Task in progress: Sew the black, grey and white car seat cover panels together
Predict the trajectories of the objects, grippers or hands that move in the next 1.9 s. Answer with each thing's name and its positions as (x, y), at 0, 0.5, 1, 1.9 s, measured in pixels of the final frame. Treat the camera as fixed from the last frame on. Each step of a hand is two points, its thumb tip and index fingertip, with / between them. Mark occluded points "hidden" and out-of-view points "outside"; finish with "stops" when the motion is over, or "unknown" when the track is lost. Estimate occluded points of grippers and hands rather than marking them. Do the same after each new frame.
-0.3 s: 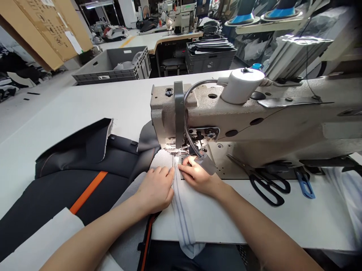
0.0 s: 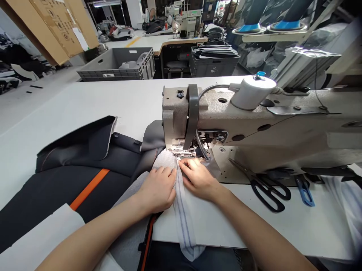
left hand: (172, 186)/(175, 174) (171, 185)/(175, 176) (180, 184)/(176, 170) (148, 225)/(165, 189)
right hand: (184, 175)/(176, 165) (182, 173)/(175, 160) (180, 166)/(176, 159) (180, 183)/(172, 169)

